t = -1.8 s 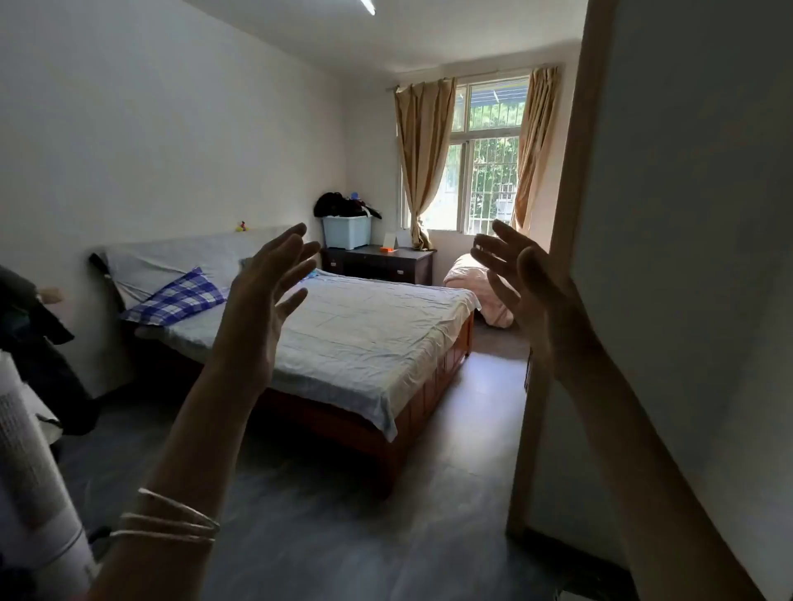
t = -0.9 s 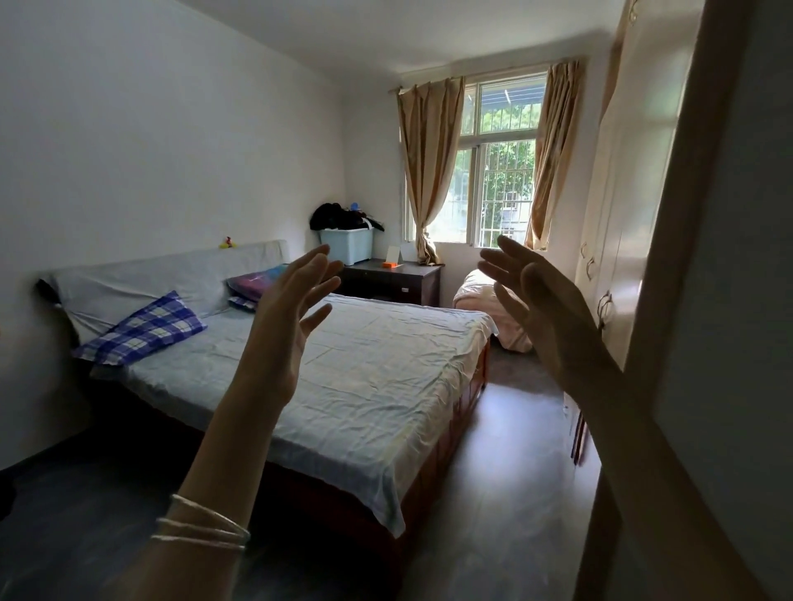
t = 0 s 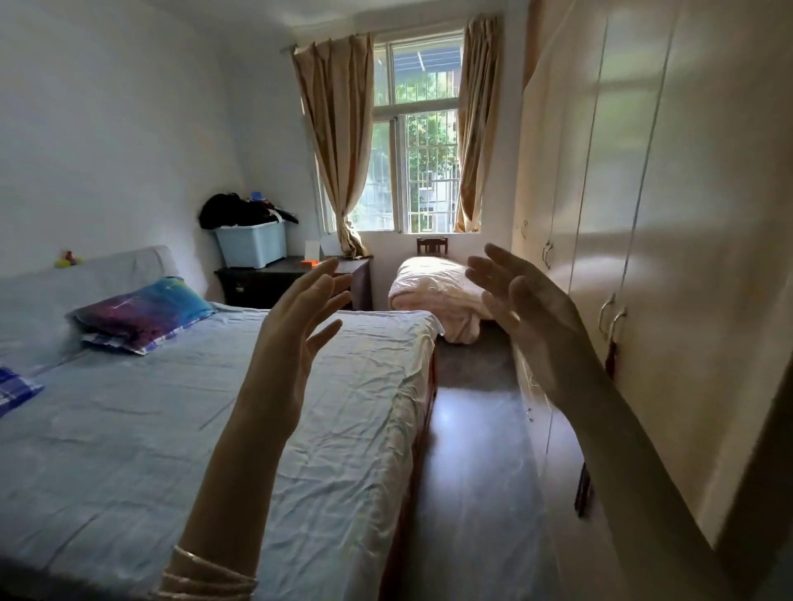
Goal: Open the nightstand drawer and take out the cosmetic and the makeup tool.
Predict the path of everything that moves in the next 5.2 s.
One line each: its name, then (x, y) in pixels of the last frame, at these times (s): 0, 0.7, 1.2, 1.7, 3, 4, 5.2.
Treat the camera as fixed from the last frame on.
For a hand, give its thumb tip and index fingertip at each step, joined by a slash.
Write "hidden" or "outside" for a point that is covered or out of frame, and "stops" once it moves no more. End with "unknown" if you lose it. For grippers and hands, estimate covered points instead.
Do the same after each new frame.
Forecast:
left hand: (327, 284)/(341, 255) (396, 237)/(399, 230) (422, 239)/(424, 234) (429, 231)/(435, 227) (446, 225)/(448, 224) (452, 223)/(449, 225) (406, 222)/(403, 222)
right hand: (512, 282)/(480, 246) (473, 236)/(466, 230) (474, 236)/(469, 235) (463, 226)/(463, 227) (469, 218)/(468, 221) (464, 221)/(459, 223) (414, 218)/(408, 221)

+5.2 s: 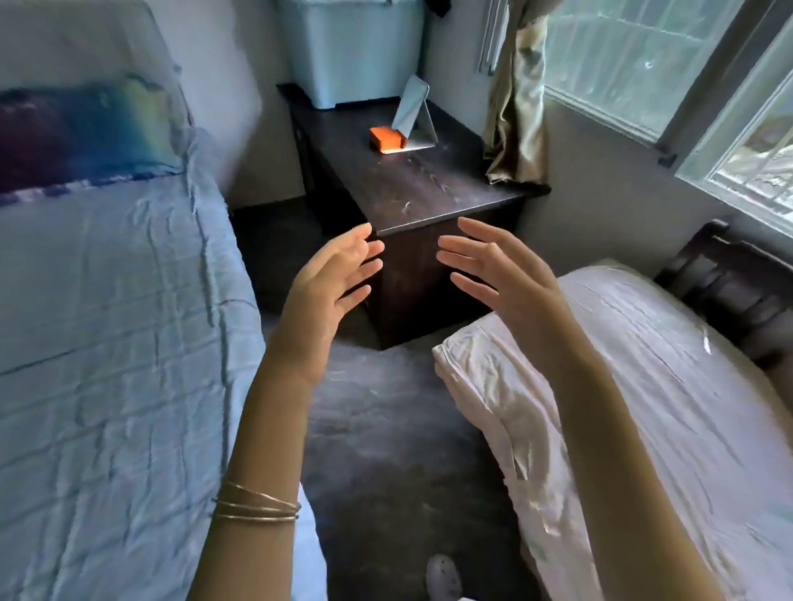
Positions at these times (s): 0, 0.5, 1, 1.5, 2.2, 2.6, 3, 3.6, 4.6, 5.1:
left hand: (361, 246)/(378, 223) (330, 222)/(331, 209) (255, 124)/(264, 118) (226, 117)/(232, 117) (226, 56)/(229, 54) (195, 33)/(202, 34) (194, 41)/(199, 41) (219, 19)/(224, 18) (237, 53)/(242, 57) (264, 79)/(268, 84)
right hand: (472, 243)/(453, 225) (436, 197)/(406, 190) (328, 104)/(317, 109) (285, 98)/(279, 105) (261, 38)/(258, 46) (233, 21)/(231, 26) (227, 32)/(226, 36) (237, 3)/(240, 14) (239, 31)/(249, 45) (269, 73)/(270, 77)

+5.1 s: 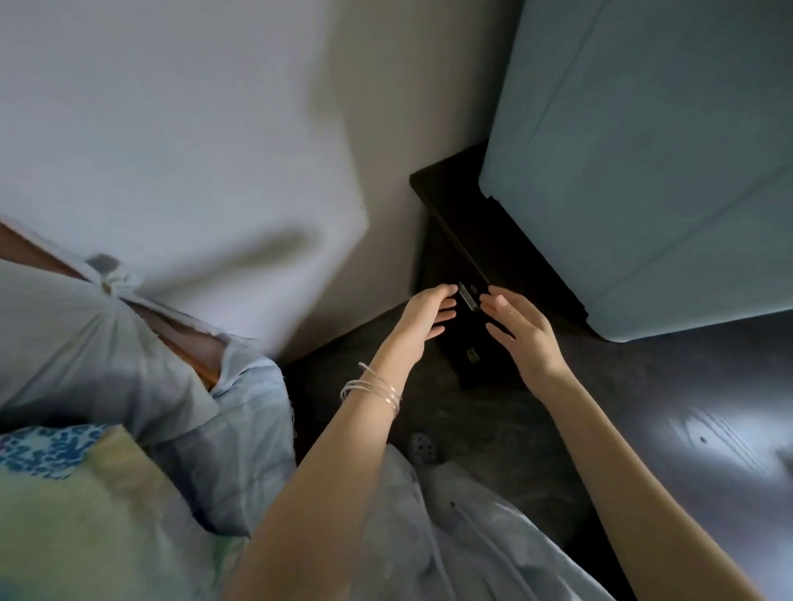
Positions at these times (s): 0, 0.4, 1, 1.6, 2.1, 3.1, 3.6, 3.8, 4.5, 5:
dark wooden drawer: (467, 297) (467, 297) (467, 301) (431, 317) (409, 329) stops
round jar with silver lid: hidden hidden hidden (391, 350) (391, 350) (391, 350) (414, 358) (424, 352) (581, 366) (653, 397)
left hand: (453, 289)/(460, 291) (455, 289)/(462, 297) (461, 279)/(477, 294) (407, 304)/(421, 323) (384, 338)/(382, 350) (401, 318)/(398, 303) (415, 351)/(415, 343) (420, 337)/(425, 333) (587, 335)/(568, 344) (647, 385)/(632, 376)
right hand: (494, 298)/(484, 289) (473, 303)/(471, 298) (473, 301)/(476, 294) (418, 321)/(423, 320) (389, 352)/(390, 351) (406, 343)/(408, 344) (407, 352)/(418, 347) (414, 345)/(427, 342) (591, 353)/(606, 356) (664, 398)/(687, 392)

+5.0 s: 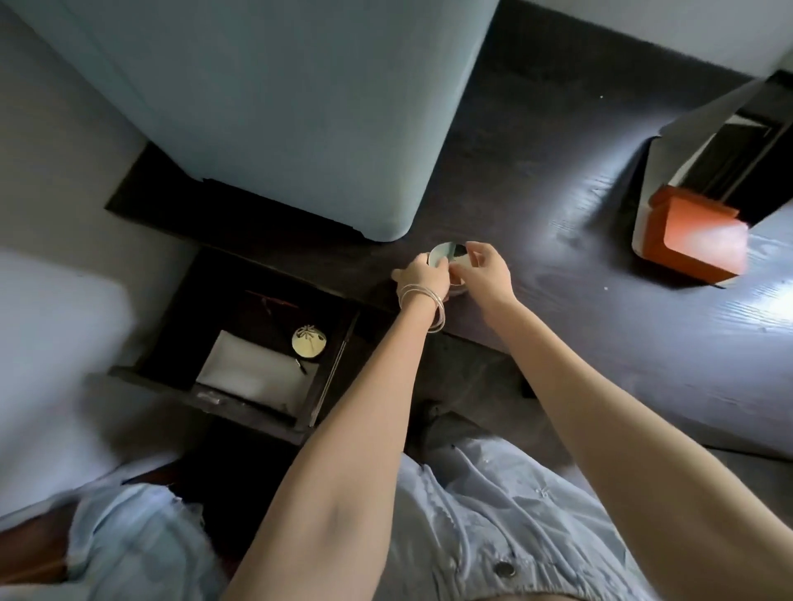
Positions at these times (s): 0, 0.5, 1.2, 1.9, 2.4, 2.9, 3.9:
round jar with silver lid: (450, 264) (465, 232) stops
gold compact with palm tree design: (309, 341) (309, 341) (309, 341) (307, 345) (302, 347) (284, 322) (492, 251)
left hand: (439, 258)/(431, 257) (461, 237)/(444, 236) (277, 359)/(282, 354) (301, 347)/(304, 342) (299, 347)/(288, 350) (270, 314)/(263, 308) (478, 253)/(470, 240)
right hand: (450, 262)/(468, 241) (472, 234)/(483, 204) (300, 347)/(295, 332) (303, 350)/(311, 336) (300, 346)/(302, 334) (286, 312)/(294, 302) (509, 257)/(508, 246)

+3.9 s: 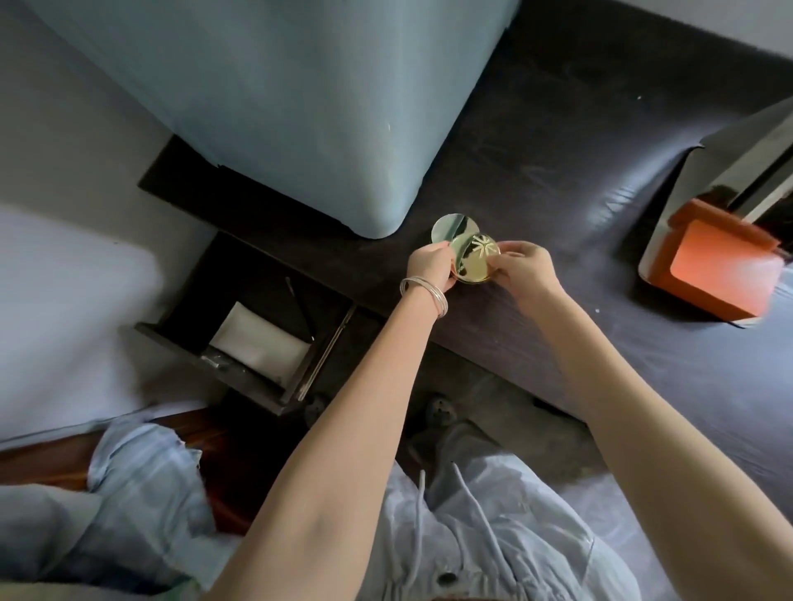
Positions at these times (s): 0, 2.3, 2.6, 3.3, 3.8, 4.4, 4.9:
gold compact with palm tree design: (476, 258) hidden hidden (464, 229) stops
flat cream pouch: (260, 344) (266, 344) (269, 335) (287, 335) (452, 311) (533, 300) (537, 299)
left hand: (452, 260)/(451, 245) (264, 341)/(269, 346) (257, 334)/(261, 346) (263, 338)/(259, 341) (439, 312)/(419, 300) (514, 301)/(511, 291) (340, 311)/(339, 299)
right hand: (487, 267)/(490, 256) (275, 344)/(289, 333) (278, 334)/(284, 330) (302, 346)/(299, 345) (477, 349)/(476, 348) (557, 328)/(553, 337) (344, 318)/(350, 300)

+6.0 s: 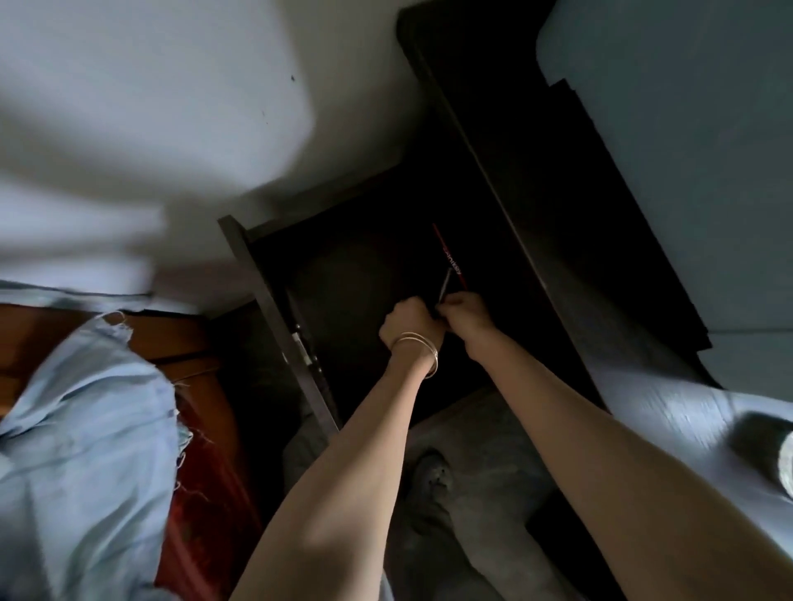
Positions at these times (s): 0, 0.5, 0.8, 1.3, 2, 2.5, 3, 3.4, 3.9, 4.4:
thin black makeup brush: (439, 307) (531, 434) outside outside (792, 532) stops
red cosmetic pencil: (450, 258) (450, 258) (450, 258) (450, 258) (450, 258) (450, 258) (443, 257) (422, 270) (476, 327) outside
left hand: (435, 315)/(425, 317) (575, 445)/(567, 433) outside outside (555, 412)/(550, 381) (429, 299)/(439, 300) (431, 288)/(431, 280) (420, 288)/(414, 284) (488, 337)/(488, 330) outside
right hand: (438, 315)/(430, 313) (556, 400)/(542, 378) outside outside (583, 441)/(568, 408) (456, 299)/(459, 285) (443, 282)/(453, 274) (433, 290)/(429, 299) (457, 374)/(456, 367) (776, 593)/(776, 593)

